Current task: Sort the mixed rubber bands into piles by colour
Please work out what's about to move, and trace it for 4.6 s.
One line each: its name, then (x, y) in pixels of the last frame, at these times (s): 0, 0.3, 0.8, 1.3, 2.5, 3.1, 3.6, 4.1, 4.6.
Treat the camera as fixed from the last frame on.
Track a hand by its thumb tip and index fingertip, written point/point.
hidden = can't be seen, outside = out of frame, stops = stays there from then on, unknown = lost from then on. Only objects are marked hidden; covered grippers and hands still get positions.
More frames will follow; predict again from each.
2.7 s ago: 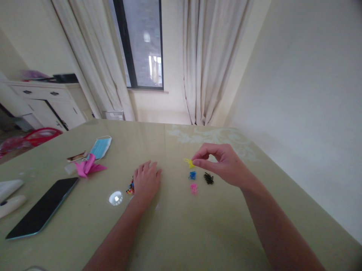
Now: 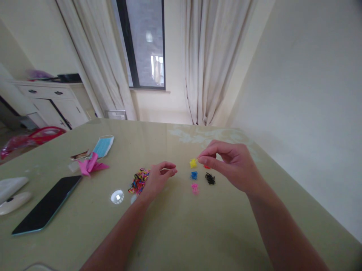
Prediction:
black rubber band: hidden hidden hidden hidden (180, 169) (196, 163) (207, 162) (209, 172) hidden
left hand: (178, 170)/(176, 168) (178, 169)/(175, 170) (177, 168)/(176, 168) (175, 166)/(174, 168) (180, 170)/(178, 169) (156, 170)/(153, 170) (155, 167)/(156, 169) (160, 164)/(161, 166) (176, 169)/(177, 169)
right hand: (200, 158)/(200, 161) (201, 158)/(201, 160) (197, 152)/(197, 155) (194, 161)/(193, 163) (183, 168)/(182, 170) (202, 160)/(199, 159) (216, 164)/(213, 161) (211, 171)/(211, 172) (211, 171)/(210, 171)

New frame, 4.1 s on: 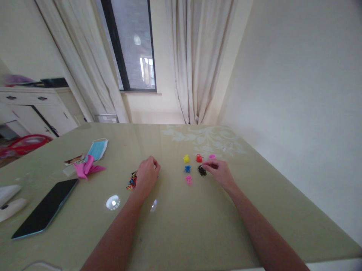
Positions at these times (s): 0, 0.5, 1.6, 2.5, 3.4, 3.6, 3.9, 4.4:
pink rubber band: hidden (173, 165) (195, 168) (189, 178) hidden hidden hidden hidden
red rubber band: hidden hidden hidden hidden (172, 164) (185, 170) (190, 175) (193, 172)
left hand: (156, 163)/(157, 165) (171, 166)/(172, 166) (152, 169)/(148, 169) (154, 163)/(155, 165) (172, 163)/(171, 164) (185, 169)/(184, 169) (190, 174)/(189, 174) (170, 163)/(171, 165)
right hand: (203, 165)/(203, 166) (203, 165)/(202, 166) (198, 168)/(197, 168) (190, 177)/(190, 179) (189, 175)/(189, 174) (189, 178)/(189, 170) (190, 178)/(188, 176) (196, 173)/(193, 173)

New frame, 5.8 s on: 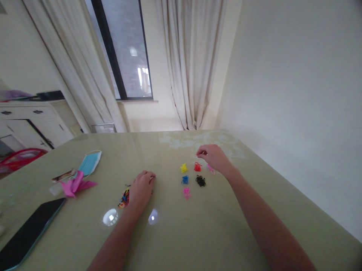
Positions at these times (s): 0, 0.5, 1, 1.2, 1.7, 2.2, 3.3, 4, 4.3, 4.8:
blue rubber band: hidden (162, 172) (173, 175) (173, 176) (187, 163) (188, 162) (180, 179) hidden hidden hidden
yellow rubber band: hidden hidden hidden hidden hidden hidden hidden (169, 175) (179, 159) (186, 154)
left hand: (152, 177)/(155, 178) (161, 173)/(162, 172) (172, 177)/(172, 173) (173, 177)/(173, 173) (152, 181)/(152, 180) (150, 179)/(151, 181) (153, 173)/(156, 173) (170, 177)/(169, 176) (160, 175)/(161, 175) (154, 180)/(155, 182)
right hand: (200, 155)/(198, 156) (202, 162)/(199, 162) (176, 177)/(175, 176) (177, 177)/(176, 178) (192, 160)/(193, 163) (195, 160)/(196, 164) (181, 177)/(181, 178) (171, 177)/(171, 178) (181, 160)/(180, 160) (190, 155)/(189, 155)

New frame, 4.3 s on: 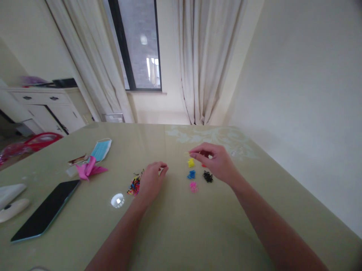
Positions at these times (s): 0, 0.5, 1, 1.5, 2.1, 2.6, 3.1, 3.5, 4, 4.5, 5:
yellow rubber band: (188, 154) (198, 149) (192, 158) (192, 158) hidden hidden hidden hidden hidden hidden hidden
pink rubber band: hidden hidden hidden hidden (173, 167) (174, 167) (179, 167) (198, 161) (194, 170) (193, 184) hidden
left hand: (167, 168)/(168, 168) (161, 172)/(161, 173) (163, 172)/(164, 173) (162, 170)/(164, 172) (174, 165)/(173, 166) (174, 166)/(174, 167) (175, 167)/(176, 166) (161, 173)/(159, 173) (160, 171)/(163, 170) (163, 168)/(165, 168) (177, 168)/(176, 168)
right hand: (191, 154)/(190, 155) (202, 150)/(200, 150) (193, 155)/(192, 156) (195, 157)/(193, 158) (174, 167)/(176, 168) (177, 168)/(176, 169) (181, 167)/(182, 171) (201, 163)/(200, 171) (197, 170)/(200, 176) (197, 180)/(196, 184) (181, 172)/(182, 171)

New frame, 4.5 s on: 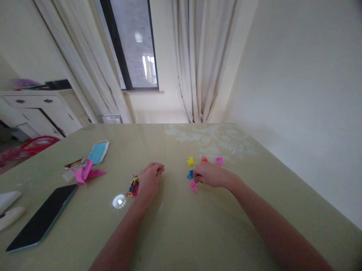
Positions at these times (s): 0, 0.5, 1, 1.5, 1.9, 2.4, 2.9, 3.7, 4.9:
pink rubber band: hidden (177, 171) (187, 162) (198, 162) (194, 172) (193, 186) hidden hidden hidden
yellow rubber band: hidden hidden hidden hidden hidden hidden (182, 174) (182, 174) (191, 160)
left hand: (162, 168)/(165, 168) (176, 169)/(176, 167) (171, 167)/(172, 167) (158, 171)/(158, 174) (159, 167)/(160, 170) (169, 169)/(170, 169) (184, 177)/(182, 174) (180, 174)/(180, 172) (161, 168)/(162, 169)
right hand: (198, 179)/(196, 183) (180, 172)/(182, 170) (187, 163)/(187, 163) (204, 164)/(201, 163) (197, 173)/(197, 174) (196, 189)/(194, 188) (185, 179)/(184, 174) (186, 172)/(186, 174) (194, 159)/(192, 161)

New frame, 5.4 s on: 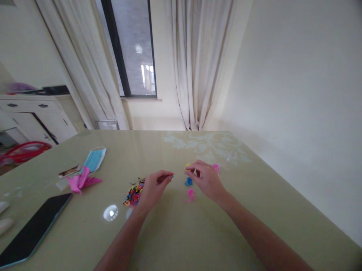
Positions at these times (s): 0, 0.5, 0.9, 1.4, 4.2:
red rubber band: (173, 175) (184, 184) (185, 184) (196, 171) (203, 167)
left hand: (172, 177)/(174, 176) (184, 186)/(186, 186) (185, 186)/(185, 187) (170, 182)/(171, 184) unknown
right hand: (186, 171)/(185, 170) (186, 185)/(184, 186) (186, 185)/(186, 184) (201, 173)/(200, 173) (205, 165)/(203, 166)

